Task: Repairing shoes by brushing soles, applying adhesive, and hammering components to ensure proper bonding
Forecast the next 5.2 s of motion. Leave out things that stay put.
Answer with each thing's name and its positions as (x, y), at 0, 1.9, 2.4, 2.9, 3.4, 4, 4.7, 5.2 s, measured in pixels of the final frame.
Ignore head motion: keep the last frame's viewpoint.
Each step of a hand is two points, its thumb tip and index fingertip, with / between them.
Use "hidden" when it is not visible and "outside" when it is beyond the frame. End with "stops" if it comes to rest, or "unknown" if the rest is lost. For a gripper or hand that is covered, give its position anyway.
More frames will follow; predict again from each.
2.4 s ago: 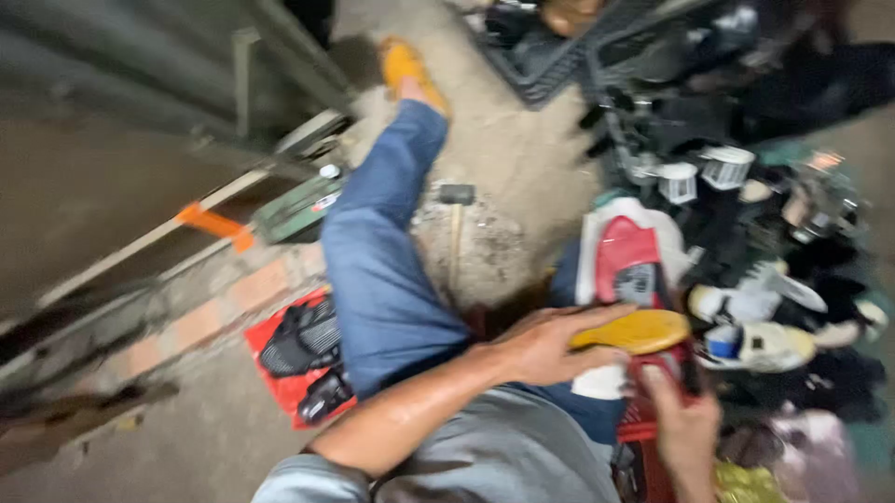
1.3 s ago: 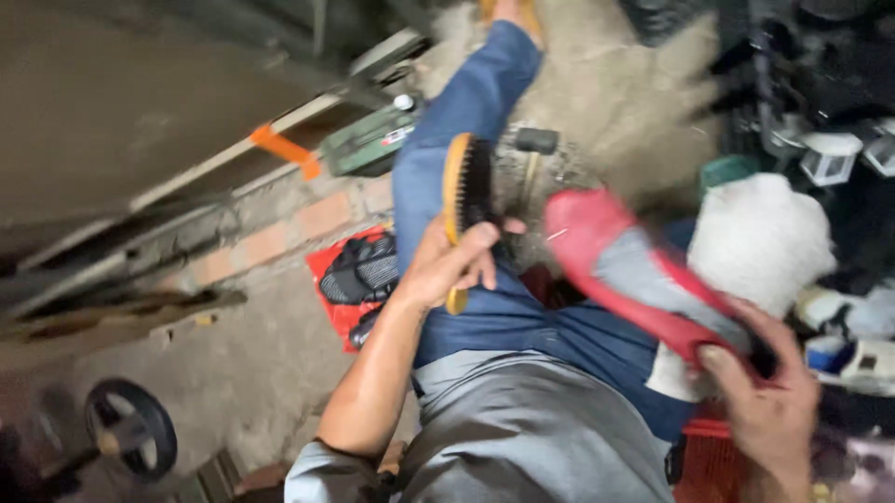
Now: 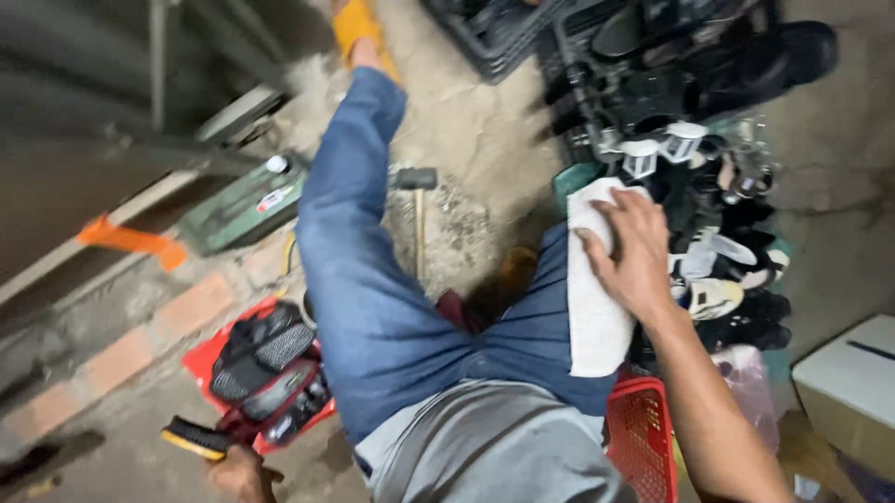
yellow wooden shoe brush: (199, 439) (262, 278) (274, 268) (300, 291) hidden hidden hidden hidden
red flat shoe: (268, 401) (245, 403) (245, 403) (245, 403) (245, 403) hidden hidden hidden
red flat shoe: hidden (638, 40) (662, 155) (690, 288) (664, 255) (653, 288) (655, 276) (636, 285)
rubber mallet with wooden handle: (418, 203) (418, 203) (418, 203) (418, 203) (418, 203) (399, 209) (466, 196) (615, 233)
left hand: (228, 439)/(227, 438) (286, 283)/(250, 269) (296, 273)/(307, 289) (323, 329)/(328, 337) (365, 171)/(373, 178) (415, 218)/(400, 222) (471, 222)/(469, 220) (623, 251)/(622, 226)
right hand: (584, 233)/(596, 203) outside unknown

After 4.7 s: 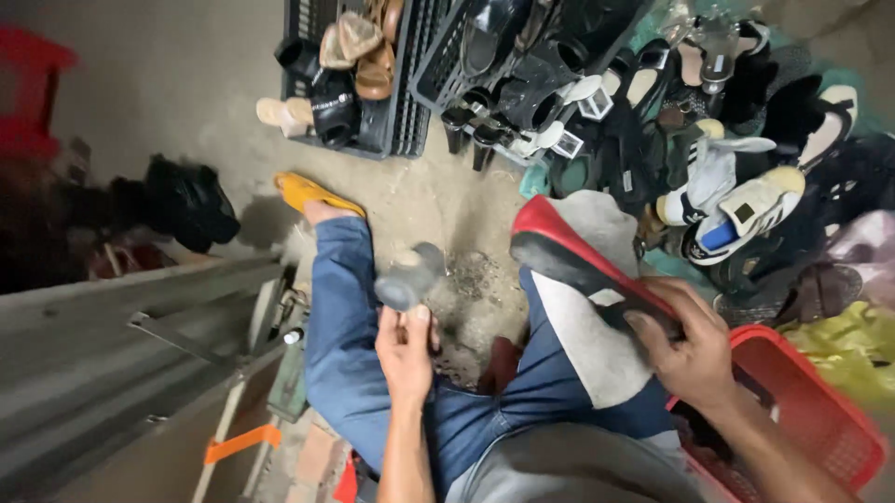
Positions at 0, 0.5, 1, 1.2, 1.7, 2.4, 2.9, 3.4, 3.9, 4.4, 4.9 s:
red flat shoe: (590, 272) (595, 279) (576, 250) (568, 246) (569, 241) (579, 219) (587, 221) (608, 207) (612, 202) (606, 214) (622, 232)
rubber mallet with wooden handle: (408, 289) (520, 269) (478, 271) (494, 258) (520, 267) (549, 287) (552, 299) (550, 318) (551, 310) (554, 306) (541, 299)
left hand: (421, 310)/(420, 308) (521, 285)/(510, 262) (499, 289)/(499, 302) (498, 283)/(492, 259) (521, 292)/(522, 292) (543, 310)/(540, 291) (551, 325)/(539, 292) (550, 338)/(540, 305) (546, 336)/(537, 300) (549, 329)/(536, 301) (534, 316)/(529, 302)
right hand: (621, 310)/(631, 287) (617, 280)/(618, 271) (600, 246)/(608, 242) (593, 245)/(601, 239) (592, 241)/(600, 236) (595, 215)/(615, 241) (610, 221)/(606, 241) (629, 219)/(631, 259) (622, 204)/(610, 209) (622, 199)/(617, 223) (652, 202)/(636, 217)

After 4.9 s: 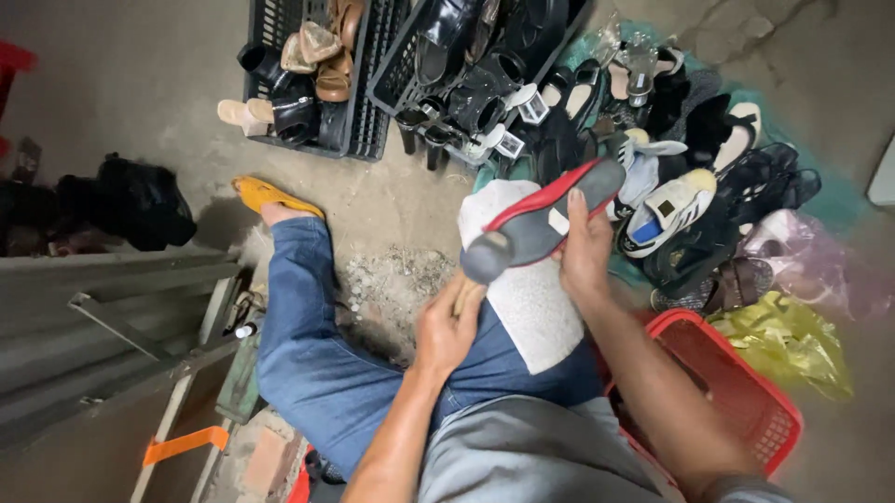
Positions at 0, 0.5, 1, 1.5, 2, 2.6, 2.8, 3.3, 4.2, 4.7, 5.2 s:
red flat shoe: (554, 215) (557, 226) (537, 254) (505, 222) (509, 212) (510, 222) (508, 214) (512, 210) (518, 187) (517, 189) (524, 202)
rubber mallet with wooden handle: (480, 271) (493, 284) (458, 261) (462, 260) (470, 267) (482, 264) (481, 259) (466, 269) (469, 282) (482, 266) (472, 271)
left hand: (474, 289)/(469, 276) (487, 296)/(480, 270) (460, 292)/(454, 270) (462, 281)/(460, 289) (471, 292)/(473, 294) (480, 285)/(479, 262) (471, 282)/(468, 277) (461, 294)/(464, 277) (458, 312)/(465, 309) (483, 291)/(473, 275) (472, 294)/(474, 290)
right hand: (578, 187)/(566, 202) (623, 185)/(622, 172) (573, 276)/(592, 259) (535, 245)/(561, 241) (530, 251)/(557, 264) (488, 206)/(504, 190) (492, 192)/(505, 185) (493, 182)/(512, 199) (522, 156)/(523, 164) (527, 155)/(529, 160) (531, 176)/(531, 171)

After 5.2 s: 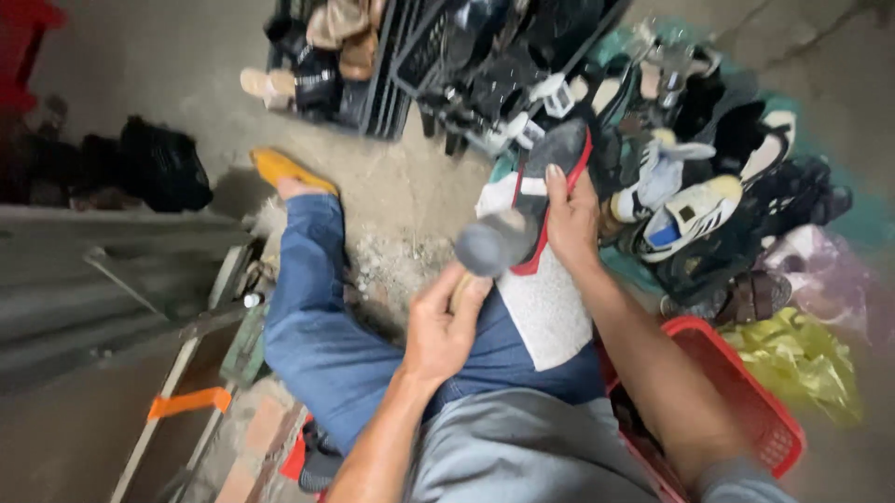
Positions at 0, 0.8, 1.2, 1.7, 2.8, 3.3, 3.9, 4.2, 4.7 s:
red flat shoe: (544, 193) (525, 208) (528, 209) (520, 210) (565, 272) (578, 267) (579, 255) (584, 254) (553, 271)
rubber mallet with wooden handle: (485, 257) (486, 238) (502, 248) (509, 238) (492, 232) (463, 241) (481, 265) (473, 292) (497, 249)
left hand: (482, 281)/(485, 277) (488, 263)/(487, 247) (498, 271)/(494, 246) (497, 264)/(496, 244) (477, 253)/(477, 237) (461, 276)/(463, 259) (486, 286)/(477, 264) (469, 319)/(473, 319) (491, 273)/(479, 250)
right hand: (554, 167)/(554, 161) (528, 189)/(537, 189) (523, 274)/(550, 234) (523, 275)/(547, 231) (611, 315)/(604, 280) (628, 299)/(616, 269) (641, 257)/(625, 250) (600, 201)/(587, 203) (547, 264)/(553, 218)

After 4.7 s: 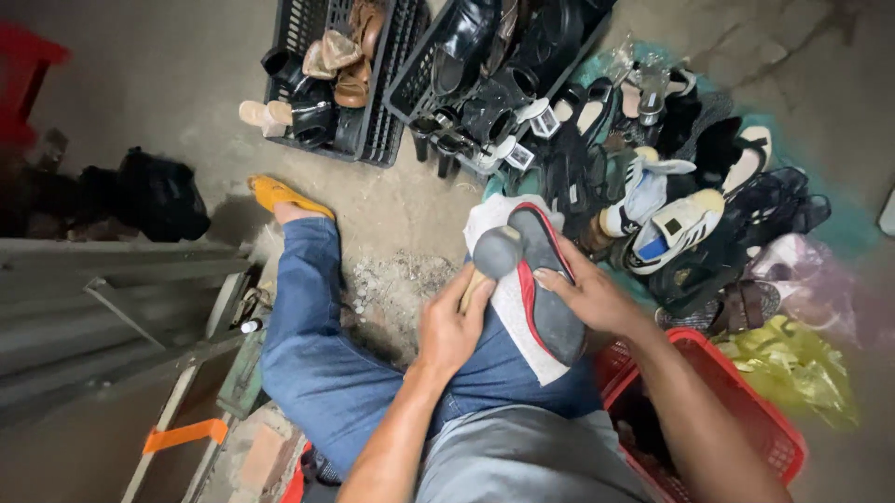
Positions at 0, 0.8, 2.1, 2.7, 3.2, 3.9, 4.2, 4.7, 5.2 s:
yellow wooden shoe brush: hidden hidden (316, 398) (315, 402) (271, 356) (495, 276) (498, 282) (558, 306) (476, 274)
red flat shoe: (545, 282) (567, 263) (499, 247) (511, 232) (502, 247) (525, 279) (518, 278) (505, 268) (532, 274)
rubber mallet with wooden handle: (491, 264) (423, 265) (386, 302) stops
left hand: (486, 287)/(473, 265) (428, 292)/(430, 283) (330, 418)/(332, 421) (342, 412)/(338, 409) (302, 392)/(270, 381) (485, 316)/(477, 276) (497, 324)/(481, 280) (547, 341)/(534, 280) (476, 301)/(453, 261)
right hand: (539, 276)/(543, 231) (568, 241)/(581, 231) (498, 296)/(509, 290) (510, 303)/(527, 287) (536, 275)/(529, 268) (627, 223)/(539, 271) (631, 229)/(536, 270) (640, 242)/(527, 233) (652, 229)/(557, 243)

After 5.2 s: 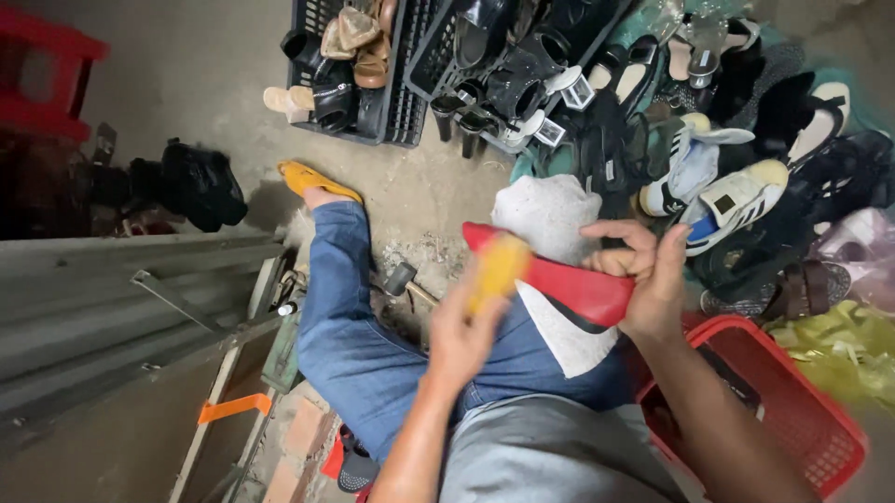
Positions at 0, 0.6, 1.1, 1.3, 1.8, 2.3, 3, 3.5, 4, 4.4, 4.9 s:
yellow wooden shoe brush: (496, 274) (456, 257) (489, 275) (485, 276) (488, 276) (489, 276) (490, 294) (526, 299) (559, 329) (491, 260) (524, 283)
red flat shoe: (554, 277) (559, 284) (573, 275) (584, 283) (589, 295) (595, 288) (576, 260) (575, 253) (557, 255) (571, 259) (578, 248)
left hand: (496, 301)/(472, 261) (470, 285)/(443, 247) (489, 300)/(470, 259) (488, 301)/(468, 261) (490, 298)/(473, 261) (490, 301)/(469, 259) (498, 334)/(480, 281) (522, 342)/(515, 291) (532, 351)/(537, 291) (509, 306)/(494, 262) (521, 312)/(508, 262)
right hand: (689, 231)/(582, 243) (634, 265)/(592, 264) (581, 321)/(588, 293) (563, 327)/(562, 283) (558, 256)/(518, 260) (551, 269)/(525, 258) (591, 284)/(580, 284) (665, 252)/(623, 289) (637, 268)/(615, 305) (640, 265)/(594, 299) (607, 284)/(597, 271)

